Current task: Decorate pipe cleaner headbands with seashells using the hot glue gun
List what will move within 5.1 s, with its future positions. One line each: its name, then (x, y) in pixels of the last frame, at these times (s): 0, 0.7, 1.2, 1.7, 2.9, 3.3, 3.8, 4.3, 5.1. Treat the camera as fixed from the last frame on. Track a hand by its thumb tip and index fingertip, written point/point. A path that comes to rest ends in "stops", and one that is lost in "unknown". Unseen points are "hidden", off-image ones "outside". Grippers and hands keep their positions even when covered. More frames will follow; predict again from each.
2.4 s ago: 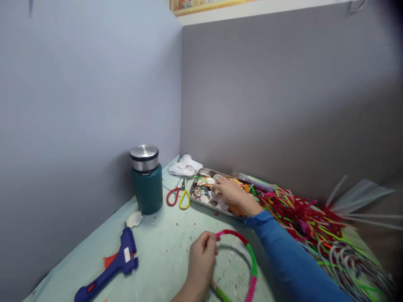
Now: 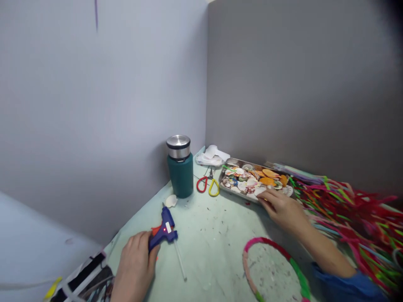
blue hot glue gun: (164, 231) (169, 224) stops
left hand: (156, 245)/(153, 237) (187, 227)/(183, 210) (239, 212)/(244, 195) (239, 211)/(245, 195) (242, 194)/(235, 189) (241, 198)/(241, 198) (247, 208)/(247, 211) stops
right hand: (262, 199)/(257, 200) (259, 201)/(256, 203) (251, 187)/(246, 188) (248, 170)/(245, 169) (240, 183)/(243, 192) (240, 189)/(245, 200) (235, 185)/(233, 184) (239, 188)/(238, 188) (226, 187)/(222, 180)

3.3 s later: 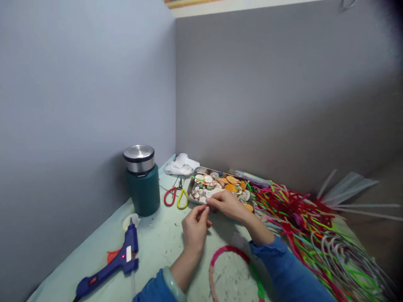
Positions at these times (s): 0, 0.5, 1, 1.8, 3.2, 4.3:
left hand: (208, 208)/(208, 208) (214, 218)/(214, 220) stops
right hand: (207, 199)/(212, 209) (204, 194)/(202, 193) (207, 197)/(207, 197) (195, 198)/(191, 190) (210, 191)/(208, 191) (201, 184)/(198, 177)

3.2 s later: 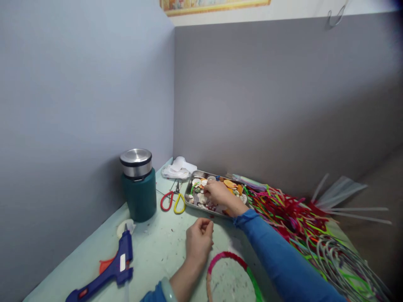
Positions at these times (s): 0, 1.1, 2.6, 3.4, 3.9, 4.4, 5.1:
right hand: (208, 195)/(206, 195) (198, 188)/(196, 181) (194, 192)/(192, 192) (194, 187)/(195, 187) (211, 209)/(207, 213) (206, 182)/(200, 181) (203, 204)/(199, 201)

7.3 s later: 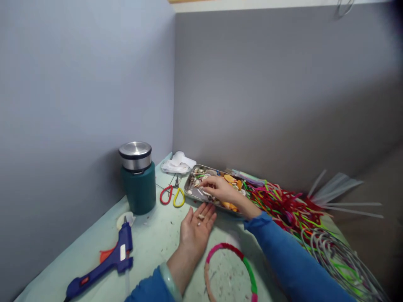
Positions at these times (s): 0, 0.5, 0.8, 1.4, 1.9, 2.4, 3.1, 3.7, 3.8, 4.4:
right hand: (203, 189)/(198, 189) (235, 196)/(232, 195) (225, 204)/(227, 192) (203, 177)/(202, 173) (216, 199)/(216, 186) (211, 182)/(208, 181) (217, 187)/(216, 186) (223, 200)/(224, 198) (226, 198)/(227, 198) (220, 193)/(218, 193)

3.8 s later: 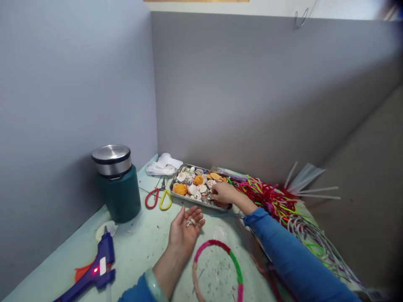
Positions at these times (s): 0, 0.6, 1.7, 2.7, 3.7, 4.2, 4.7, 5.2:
handful of small white seashells: (191, 221) (191, 222) (192, 222) (193, 222) (195, 221) (198, 221) stops
left hand: (187, 208)/(195, 207) (188, 208)/(195, 208) (188, 208)/(196, 207) (188, 208)/(198, 208) (193, 213)/(199, 206) (200, 217)/(200, 209) (201, 220)/(201, 211) (200, 215)/(202, 213)
right hand: (213, 196)/(214, 196) (207, 191)/(205, 191) (203, 176)/(205, 174) unknown

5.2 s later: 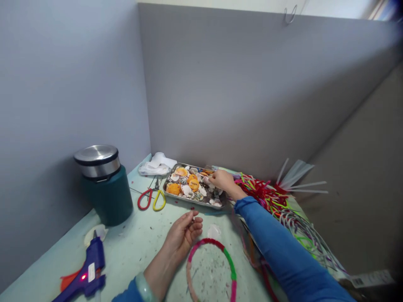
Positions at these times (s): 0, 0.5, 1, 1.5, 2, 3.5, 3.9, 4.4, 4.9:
left hand: (193, 214)/(196, 213) (195, 215)/(195, 213) (195, 215)/(196, 213) (194, 216)/(196, 213) (192, 215)/(196, 212) (187, 210)/(195, 208) (187, 210)/(195, 208) (196, 219)/(196, 211) (186, 209)/(195, 207)
right hand: (210, 177)/(214, 181) (211, 185)/(206, 185) (206, 192)/(206, 190) (209, 189)/(206, 190) (210, 192)/(209, 193) (204, 183)/(202, 182) (197, 197)/(199, 197) (210, 193)/(209, 196) (204, 186)/(198, 186)

